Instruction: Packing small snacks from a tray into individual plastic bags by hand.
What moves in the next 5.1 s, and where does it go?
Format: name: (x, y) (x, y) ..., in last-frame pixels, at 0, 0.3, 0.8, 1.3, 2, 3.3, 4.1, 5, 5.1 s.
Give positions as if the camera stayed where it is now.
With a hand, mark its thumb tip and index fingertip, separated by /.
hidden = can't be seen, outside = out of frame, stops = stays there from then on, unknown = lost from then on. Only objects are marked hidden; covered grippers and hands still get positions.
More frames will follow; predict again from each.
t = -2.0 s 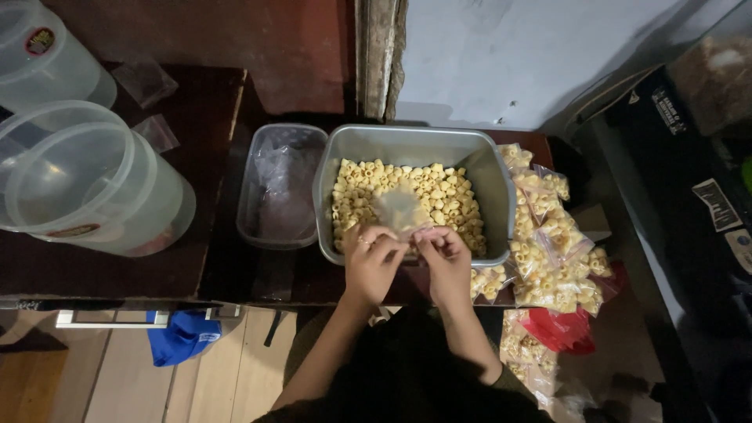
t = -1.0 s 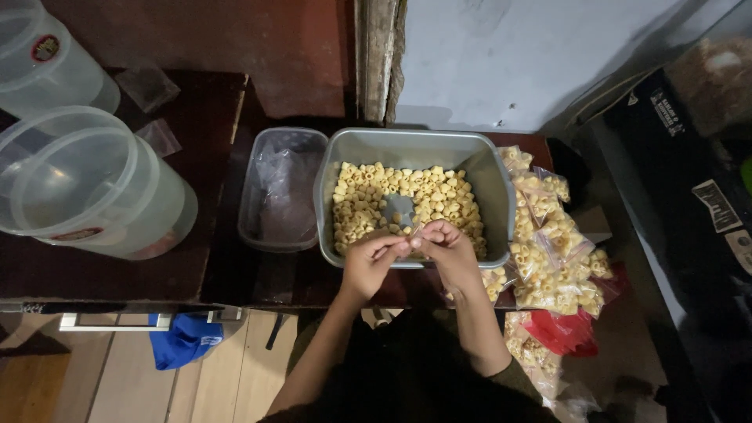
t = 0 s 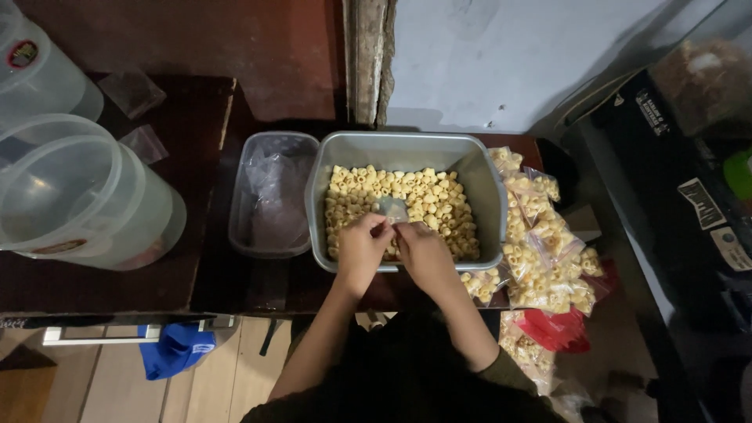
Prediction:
small clear plastic bag: (394, 217) (392, 226) (357, 185) (369, 162) (380, 179) (384, 175) (387, 179) (357, 153) (361, 156)
left hand: (389, 226)/(384, 223) (398, 234)/(397, 219) (382, 192)/(363, 176) (396, 171)/(373, 147) (391, 187)/(379, 169) (402, 182)/(385, 160) (396, 189)/(380, 160) (382, 158)/(343, 138) (379, 158)/(348, 134)
right hand: (400, 238)/(396, 231) (409, 243)/(404, 226) (407, 195)/(404, 182) (351, 256)/(349, 213) (411, 170)/(411, 160) (397, 239)/(388, 208) (388, 167)/(383, 155) (377, 251)/(361, 206) (368, 252)/(363, 216)

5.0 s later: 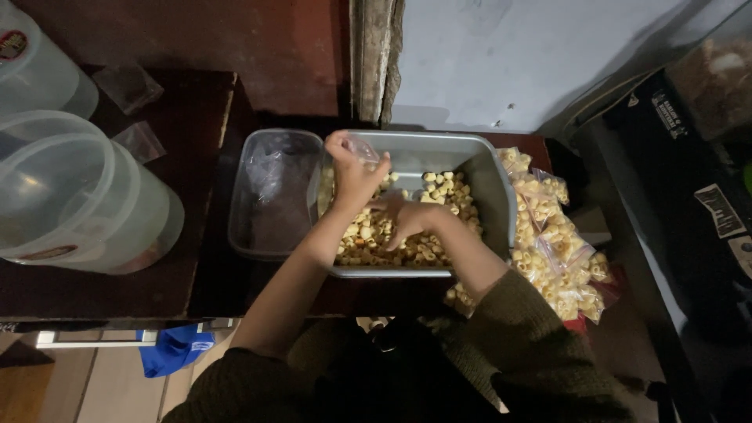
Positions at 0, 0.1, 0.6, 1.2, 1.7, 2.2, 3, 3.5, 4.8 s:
small clear plastic bag: (362, 152) (366, 155) (382, 163) (389, 171) (364, 157) (378, 165) (391, 174) (391, 173) (377, 163)
handful of yellow snacks: hidden hidden (436, 152) (416, 157) hidden hidden hidden hidden hidden
left hand: (388, 157)/(348, 136) (384, 157)/(353, 132) (398, 175)/(382, 153) (399, 187)/(390, 156) (397, 155)/(357, 141) (399, 167)/(389, 140) (403, 190)/(384, 156) (408, 186)/(393, 153) (397, 169)/(386, 150)
right hand: (380, 254)/(365, 206) (371, 255)/(366, 216) (424, 147)/(417, 143) (395, 159)/(393, 144) (371, 236)/(379, 192) (369, 232)/(394, 224) (397, 162)/(396, 150) (409, 150)/(406, 145) (379, 237)/(381, 199)

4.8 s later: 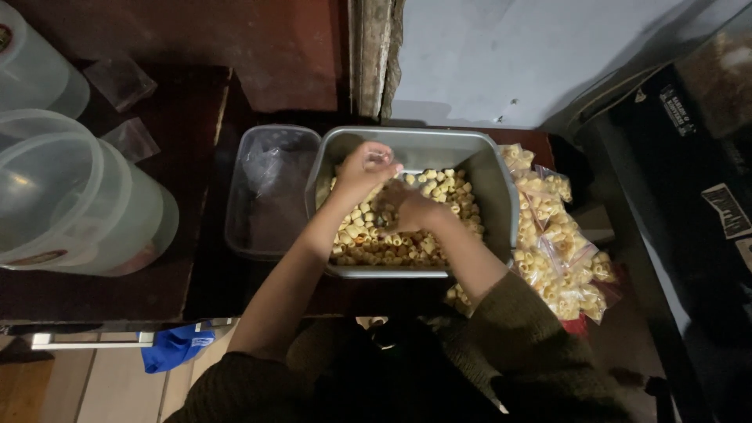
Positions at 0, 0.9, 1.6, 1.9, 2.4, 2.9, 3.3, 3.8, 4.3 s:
small clear plastic bag: (378, 162) (387, 175) (389, 194) (386, 196) (385, 193) (390, 189) (380, 169) (373, 177) (379, 171)
left hand: (399, 168)/(388, 149) (405, 184)/(389, 180) (396, 158)/(398, 169) (395, 152)/(401, 176) (398, 160)/(398, 166) (399, 169)/(398, 175) (373, 135)/(378, 135) (393, 159)/(383, 141) (399, 189)/(383, 157)
right hand: (380, 238)/(382, 199) (389, 170)/(387, 158) (402, 168)/(400, 164) (398, 170)/(400, 162) (397, 173)/(394, 171) (401, 169)/(396, 167) (419, 169)/(419, 151) (391, 224)/(392, 220) (410, 160)/(402, 142)

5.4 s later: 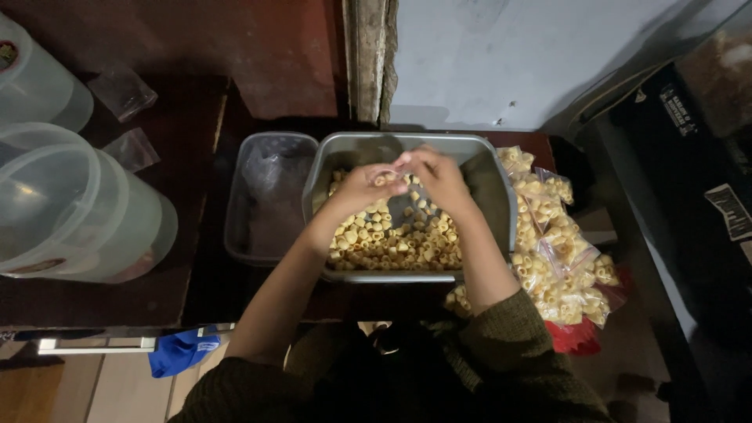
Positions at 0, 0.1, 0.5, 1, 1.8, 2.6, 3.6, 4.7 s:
small clear plastic bag: (383, 184) (382, 188) (385, 184) (392, 183) (404, 182) (533, 273) (540, 293) (544, 305)
small clear plastic bag: hidden hidden hidden hidden hidden hidden (265, 210) (421, 270)
left hand: (404, 194)/(399, 174) (398, 173)/(404, 165) (390, 165)/(398, 155) (394, 170)/(389, 161) (390, 169)/(384, 170) (291, 251)/(279, 213) (262, 214)/(270, 210) (415, 289)/(408, 281)
right hand: (408, 164)/(400, 159) (413, 156)/(408, 152) (400, 163)/(406, 143) (402, 170)/(407, 144) (417, 162)/(421, 150) (544, 252)/(548, 234) (552, 282)/(554, 273) (454, 273)/(444, 263)

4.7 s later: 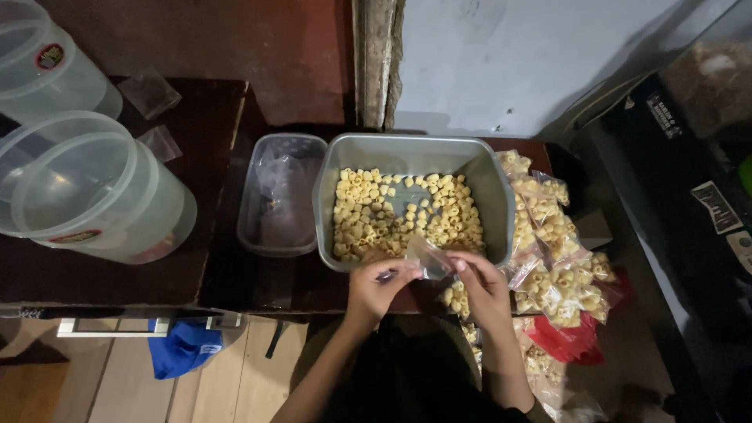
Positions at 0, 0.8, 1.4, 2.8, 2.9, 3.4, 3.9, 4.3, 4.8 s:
small clear plastic bag: (425, 258) (410, 245) (425, 241) (388, 246) (381, 242) (416, 251) (399, 187) (399, 174) (401, 174)
left hand: (420, 275)/(414, 269) (435, 266)/(420, 255) (416, 267)/(414, 256) (408, 260)/(405, 256) (407, 259)/(404, 255) (414, 274)/(429, 224) (424, 202)/(401, 171) (407, 182)/(398, 150) (406, 190)/(399, 156)
right hand: (456, 261)/(447, 252) (430, 261)/(441, 246) (413, 272)/(427, 256) (415, 265)/(414, 260) (411, 268)/(413, 259) (411, 266)/(414, 245) (431, 257)/(447, 241) (425, 229)/(431, 225) (401, 169)/(402, 149)

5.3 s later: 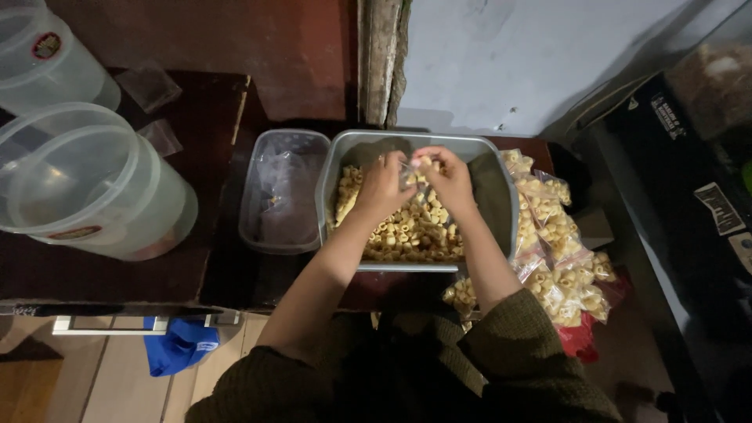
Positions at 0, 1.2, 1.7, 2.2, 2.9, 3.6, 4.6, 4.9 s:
small clear plastic bag: (407, 173) (395, 174) (403, 182) (401, 167) (393, 176) (399, 174) (393, 180) (396, 187)
left hand: (414, 189)/(402, 157) (404, 187)/(394, 167) (418, 202)/(401, 170) (416, 172)/(409, 150) (402, 183)/(388, 165) (406, 183)/(397, 158) (405, 184)/(401, 164) (404, 196)/(400, 173)
right hand: (415, 165)/(416, 153) (417, 168)/(418, 159) (409, 165)/(406, 151) (383, 251)/(392, 201) (424, 159)/(419, 156) (410, 168)/(406, 156) (395, 224)/(392, 223) (414, 214)/(420, 202)

